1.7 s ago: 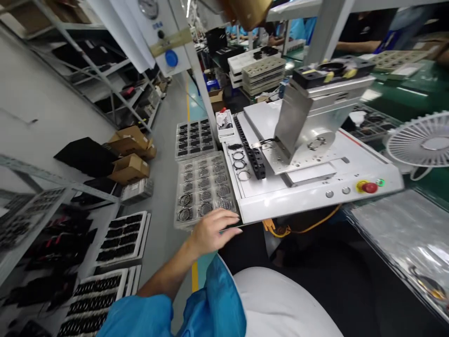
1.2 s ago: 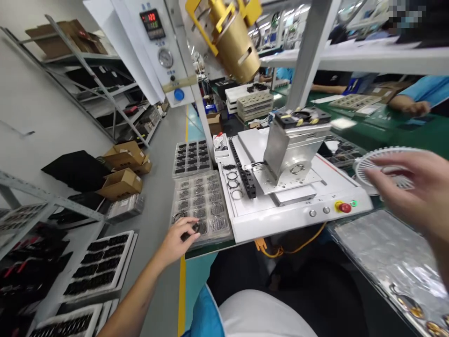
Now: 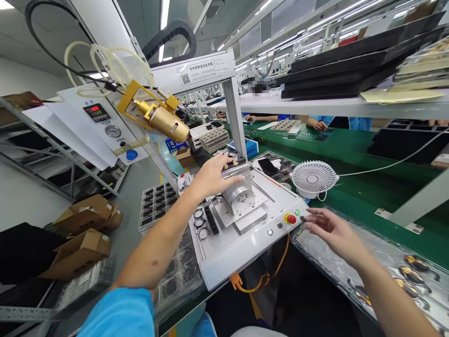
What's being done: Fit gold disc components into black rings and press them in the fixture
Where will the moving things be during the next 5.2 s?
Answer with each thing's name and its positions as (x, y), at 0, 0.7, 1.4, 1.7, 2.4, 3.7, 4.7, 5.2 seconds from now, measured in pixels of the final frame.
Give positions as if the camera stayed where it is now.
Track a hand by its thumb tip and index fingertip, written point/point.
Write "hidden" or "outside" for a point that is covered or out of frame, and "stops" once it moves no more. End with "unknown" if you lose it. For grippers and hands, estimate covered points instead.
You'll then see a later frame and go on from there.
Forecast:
black ring: hidden (298, 236) (265, 293) (268, 303) (266, 300) (261, 309) (252, 285) (252, 291)
gold disc component: hidden hidden (411, 256) (375, 261) (280, 274) (257, 258) (263, 277) (252, 287)
left hand: (244, 177)/(235, 161) (257, 282)/(258, 271) (271, 304)/(267, 279) (274, 316)/(269, 289) (266, 314)/(272, 276) outside/(267, 274) (258, 303)/(252, 271) (257, 314)/(248, 275)
right hand: (302, 221)/(302, 211) (295, 239)/(295, 217) (334, 260)/(335, 253) unknown

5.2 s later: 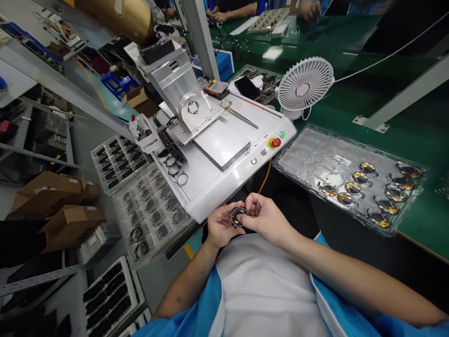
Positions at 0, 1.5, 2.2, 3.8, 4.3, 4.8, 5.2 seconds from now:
black ring: (238, 217) (233, 212) (232, 208) hidden hidden hidden hidden
black ring: hidden hidden hidden hidden hidden (132, 244) (125, 215)
gold disc component: (238, 217) (232, 212) (228, 209) hidden hidden hidden hidden
left hand: (244, 231)/(233, 205) (238, 221)/(227, 202) (242, 218)/(225, 194) (242, 221)/(241, 213) (159, 230)/(150, 234) (140, 243)/(137, 248) (128, 221)/(132, 225)
right hand: (237, 219)/(250, 211) (227, 211)/(240, 209) (232, 195)/(244, 197) unknown

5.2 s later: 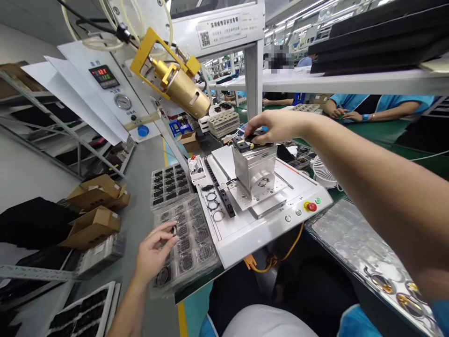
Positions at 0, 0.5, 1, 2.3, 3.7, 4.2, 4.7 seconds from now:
black ring: (253, 139) (271, 120) (330, 213) (331, 266) hidden hidden (272, 265)
gold disc component: (434, 267) (434, 267) (434, 267) (434, 267) (442, 254) hidden hidden
left hand: (175, 237)/(174, 242) (257, 133)/(245, 142) (268, 158)/(256, 140) (261, 269)/(260, 251) unknown
right hand: (254, 142)/(246, 138) (270, 127)/(271, 118) (322, 214)/(322, 201) (324, 274)/(316, 255) (415, 251)/(426, 248) (307, 248)/(305, 243) (285, 249)/(292, 254)

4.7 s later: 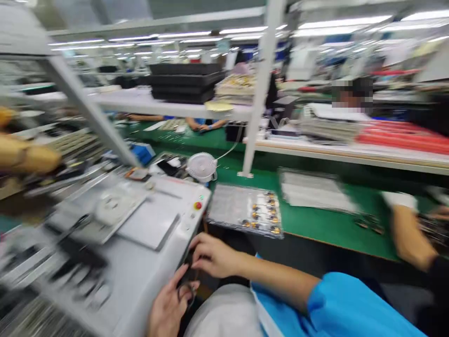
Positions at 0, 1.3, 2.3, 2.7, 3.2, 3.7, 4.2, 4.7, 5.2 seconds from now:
black ring: (186, 293) (196, 280) (183, 283) (179, 289) (179, 292) (181, 291) (181, 291) (167, 293) (167, 297)
gold disc component: hidden (182, 251) (190, 257) (176, 287) (176, 289) (178, 288) (178, 288) (162, 293) (161, 298)
left hand: (178, 302)/(180, 273) (204, 287)/(183, 256) (194, 298)/(180, 271) (188, 305)/(172, 279) (186, 306)/(170, 284) (188, 308)/(171, 283) (190, 306)/(172, 286) (170, 302)/(159, 285) (175, 306)/(157, 284)
right hand: (190, 267)/(196, 265) (178, 254)/(181, 251) (187, 262)/(194, 258) (175, 295)/(190, 275) (178, 295)/(187, 277) (178, 296)/(187, 276) (171, 302)/(187, 286) (167, 273)/(178, 269) (188, 222)/(183, 218)

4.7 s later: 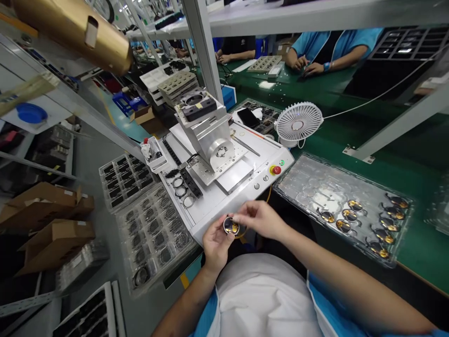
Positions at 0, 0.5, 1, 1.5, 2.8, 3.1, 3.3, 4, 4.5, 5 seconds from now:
black ring: (231, 226) (230, 228) (240, 226) (242, 226) hidden hidden hidden hidden hidden hidden
black ring: (194, 98) (194, 98) (194, 98) (194, 98) (194, 98) (194, 98) (194, 98) (246, 117) (292, 183) (278, 183)
black ring: hidden hidden hidden hidden (143, 281) (141, 282) (134, 273) (191, 102) (196, 105) (200, 107)
gold disc component: (231, 226) (230, 228) (240, 226) (242, 226) hidden hidden hidden hidden hidden hidden
left hand: (232, 234)/(225, 216) (234, 238)/(223, 214) (248, 237)/(231, 210) (243, 235)/(236, 211) (160, 289)/(146, 288) (144, 286)/(139, 296) (134, 281)/(132, 294) (203, 96)/(197, 115) (219, 113)/(211, 109) (212, 218)/(215, 200)
right hand: (235, 212)/(242, 214) (259, 178)/(253, 172) (251, 201)/(256, 202) (242, 226)/(249, 231) unknown

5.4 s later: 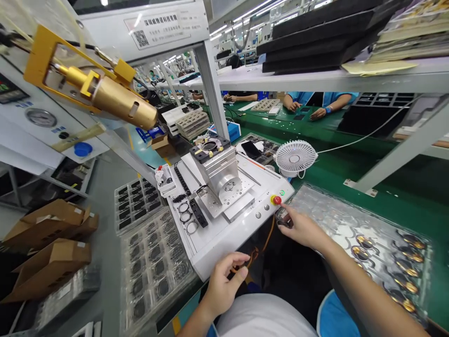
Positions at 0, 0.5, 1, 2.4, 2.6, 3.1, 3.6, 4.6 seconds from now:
black ring: (283, 218) (263, 263) (258, 267) (248, 279) (242, 263) (244, 277) (259, 276) (243, 260)
gold disc component: (364, 242) (364, 242) (365, 241) (251, 250) (244, 242) (233, 240) (256, 237) (256, 253)
left hand: (245, 269)/(248, 258) (265, 274)/(262, 249) (261, 275)/(258, 256) (242, 293)/(250, 249) (239, 275)/(245, 243) (253, 296)/(235, 243) (270, 304)/(257, 247) (247, 276)/(242, 248)
right hand: (278, 227)/(276, 204) (271, 275)/(271, 242) (369, 244)/(368, 242) (256, 254)/(256, 257) (252, 226)/(259, 231) (248, 224)/(254, 227) (257, 238)/(257, 241) (252, 254)/(262, 256)

